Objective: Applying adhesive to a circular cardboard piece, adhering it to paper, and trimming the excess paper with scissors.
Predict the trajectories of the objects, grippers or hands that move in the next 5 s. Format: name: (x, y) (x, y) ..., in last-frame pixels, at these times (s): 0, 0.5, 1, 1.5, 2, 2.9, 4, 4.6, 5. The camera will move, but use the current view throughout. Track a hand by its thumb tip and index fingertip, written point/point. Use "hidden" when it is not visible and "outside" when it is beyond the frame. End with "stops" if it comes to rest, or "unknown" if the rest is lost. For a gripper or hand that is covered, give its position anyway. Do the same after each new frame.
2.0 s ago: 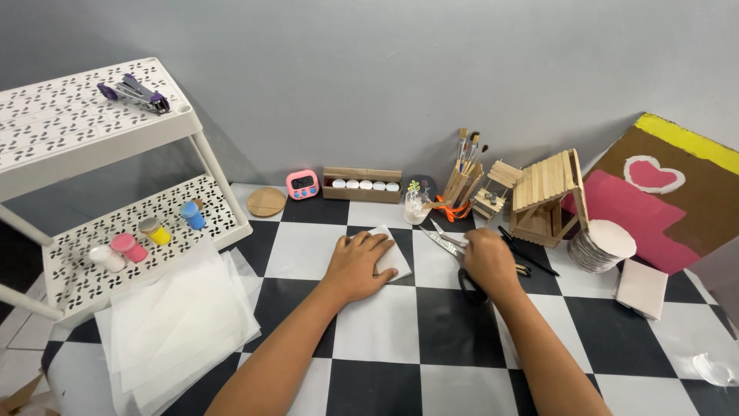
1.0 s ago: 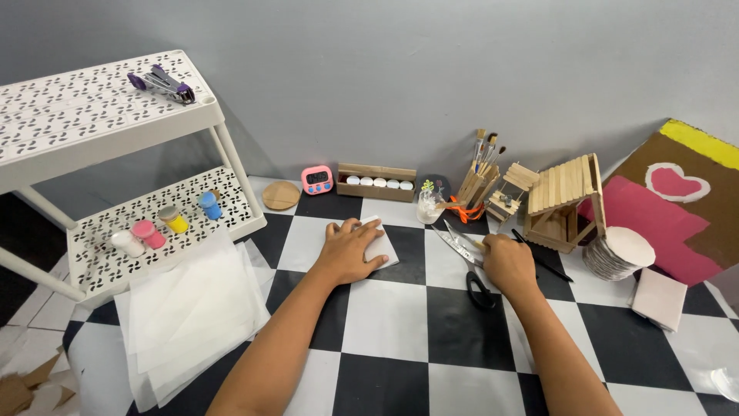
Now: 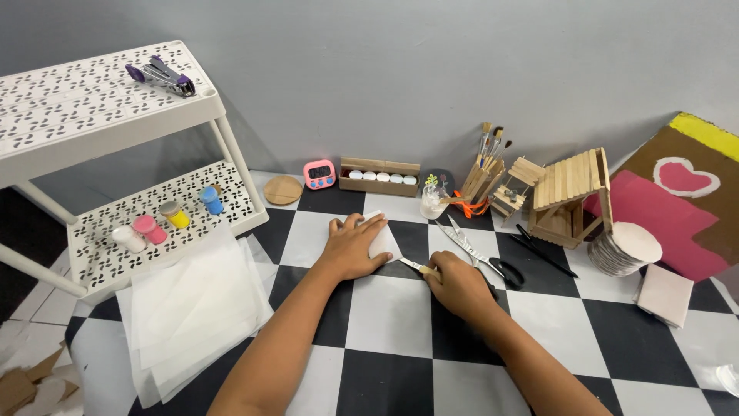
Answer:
yellow craft knife: (427, 270) (414, 269) (422, 272) (419, 268) (415, 266) (410, 261) (419, 271) stops
white paper backing piece: (385, 239) (384, 239) (385, 239) (386, 238) (385, 239) (386, 240) (393, 252) stops
left hand: (389, 254)/(385, 224) (390, 254)/(386, 223) (390, 255)/(386, 223) (391, 254)/(386, 223) (390, 255)/(387, 223) (390, 256)/(387, 224) (396, 266)/(398, 233) stops
right hand: (429, 279)/(431, 273) (420, 275)/(423, 274) (428, 278)/(431, 279) (426, 273)/(428, 274) (421, 274)/(425, 275) (414, 266)/(419, 267) (424, 279)/(428, 280) (422, 277)/(425, 279) (424, 271)/(427, 274)

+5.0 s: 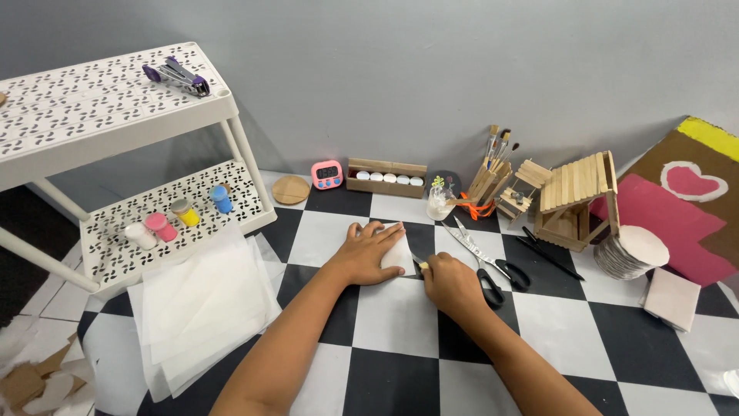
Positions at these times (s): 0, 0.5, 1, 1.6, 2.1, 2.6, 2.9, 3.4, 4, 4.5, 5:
yellow craft knife: (424, 266) (424, 263) (424, 259) (420, 246) (414, 236) (466, 246) (487, 245) (513, 264) stops
white paper backing piece: (398, 252) (401, 254) (405, 258) (405, 260) (402, 261) (398, 262) (399, 262) (353, 271) stops
translucent white paper square: hidden hidden hidden hidden hidden hidden hidden (410, 248) (417, 234) (337, 242) (188, 285)
left hand: (404, 269)/(404, 233) (406, 272)/(407, 236) (408, 277)/(411, 239) (408, 277)/(411, 240) (409, 277)/(409, 241) (402, 271)/(409, 248) (400, 264)/(408, 254) (408, 258)/(421, 258) (391, 246)/(406, 234) (312, 241)/(324, 237) (163, 309)/(175, 298)
right hand: (430, 271)/(433, 274) (429, 267)/(433, 271) (429, 265)/(433, 269) (424, 252)/(429, 259) (419, 241)/(424, 243) (477, 248)/(479, 249) (492, 247)/(498, 247) (428, 228)/(417, 224) (431, 235)/(435, 221) (366, 234)/(359, 226) (223, 269)/(211, 271)

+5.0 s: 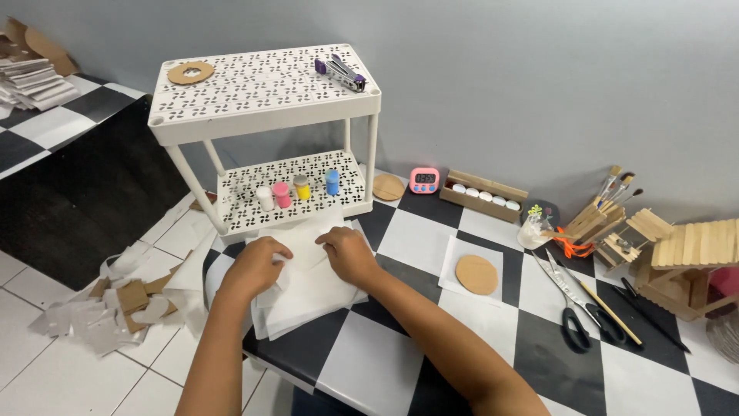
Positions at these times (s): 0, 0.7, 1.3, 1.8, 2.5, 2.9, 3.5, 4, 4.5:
black-handled scissors: (569, 298) (569, 298) (569, 298) (569, 298) (569, 298) (569, 298) (569, 298) (573, 288) (557, 288)
brown cardboard circle: (477, 274) (477, 274) (497, 276) (506, 257) (489, 245) (506, 261) (496, 259) (481, 236) (477, 229)
white paper backing piece: (470, 270) (470, 270) (519, 262) (529, 258) (519, 245) (523, 260) (526, 254) (513, 233) (509, 227)
left hand: (280, 264)/(289, 258) (391, 264)/(393, 256) (482, 253)/(480, 250) (484, 246)/(493, 247) (487, 250)/(481, 230) (502, 267)/(500, 248) (491, 256)/(490, 253) (479, 235)/(475, 230) (477, 229)/(470, 225)
right hand: (329, 244)/(318, 243) (427, 253)/(419, 249) (503, 280)/(515, 267) (515, 276)/(513, 280) (560, 279)/(560, 278) (515, 272)/(523, 262) (531, 278)/(519, 270) (572, 296)/(578, 298) (554, 301)/(561, 294)

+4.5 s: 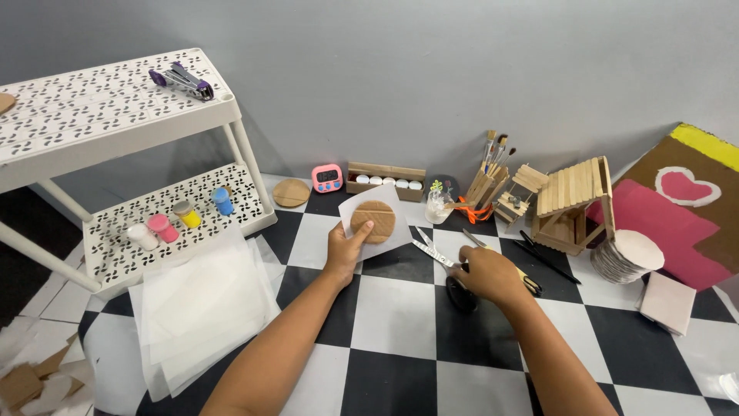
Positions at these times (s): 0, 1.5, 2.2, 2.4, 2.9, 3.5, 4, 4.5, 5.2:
black-handled scissors: (448, 263) (440, 237) (434, 241) (435, 242) (435, 242) (435, 242) (434, 245) stops
brown cardboard circle: (373, 222) (374, 223) (382, 230) (382, 230) (385, 231) (383, 231) (379, 232) (378, 234) (382, 242)
white paper backing piece: (375, 221) (376, 223) (384, 230) (385, 230) (386, 231) (386, 231) (381, 233) (379, 235) (384, 243)
left hand: (375, 221)/(369, 218) (373, 219)/(368, 218) (382, 226)/(380, 222) (383, 227)/(380, 222) (386, 228)/(383, 224) (384, 229)/(381, 225) (379, 229)/(376, 225) (378, 231)/(375, 225) (381, 240)/(380, 233)
right hand: (457, 273)/(464, 264) (444, 250)/(433, 243) (434, 257)/(426, 247) (434, 258)/(426, 248) (434, 259)/(426, 247) (436, 261)/(429, 248) (437, 266)/(429, 250) stops

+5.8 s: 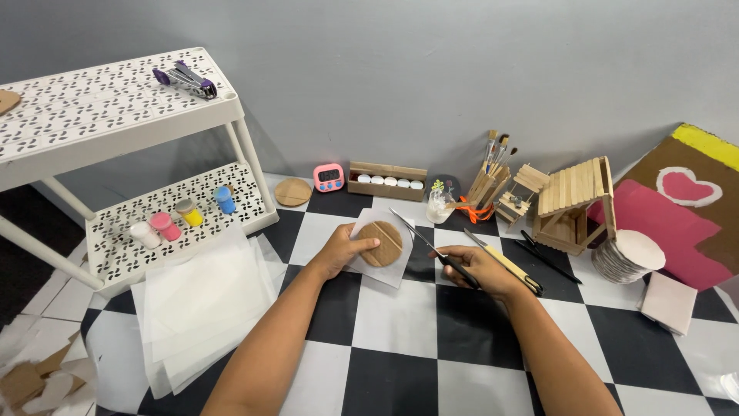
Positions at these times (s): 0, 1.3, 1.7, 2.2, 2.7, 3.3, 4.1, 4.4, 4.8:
black-handled scissors: (434, 250) (444, 239) (438, 235) (433, 238) stops
brown cardboard circle: (379, 244) (421, 250) (392, 230) stops
white paper backing piece: (381, 246) (412, 254) (392, 229) stops
left hand: (381, 241)/(380, 233) (427, 262)/(419, 235) (393, 233)/(384, 222) (386, 226)/(377, 214) (389, 232)/(383, 218) stops
right hand: (440, 272)/(431, 255) (426, 257)/(439, 238) (436, 247)/(428, 238) (434, 256)/(427, 246) stops

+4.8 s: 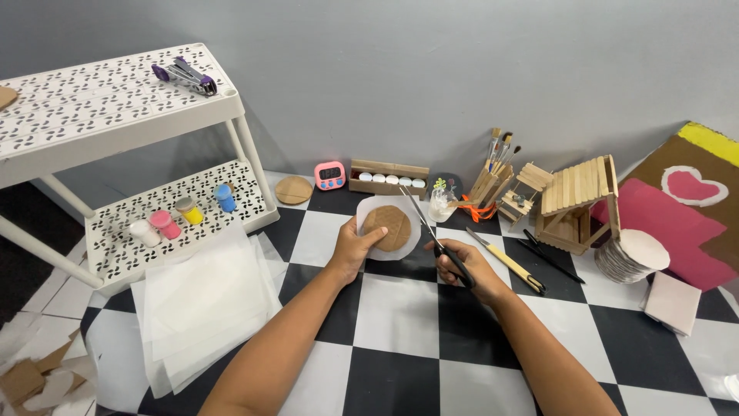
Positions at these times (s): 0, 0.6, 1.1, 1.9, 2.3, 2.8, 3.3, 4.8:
brown cardboard circle: (387, 228) (382, 229) (385, 236) (387, 240) (386, 241) (398, 253) (408, 263) (386, 219)
white paper backing piece: (388, 228) (385, 228) (387, 235) (390, 239) (388, 239) (400, 253) (408, 263) (386, 220)
left hand: (390, 230)/(384, 216) (384, 232)/(378, 215) (389, 238)/(385, 221) (388, 244)/(386, 228) (386, 245)/(385, 228) (400, 257)/(399, 232) (401, 263)/(401, 242) (383, 221)/(376, 211)
right hand: (436, 256)/(427, 247) (438, 264)/(432, 252) (438, 264)/(432, 254) (440, 265)/(434, 255) (440, 267)/(434, 257) (432, 258)/(436, 235) (423, 263)/(431, 237) (431, 252)/(425, 243)

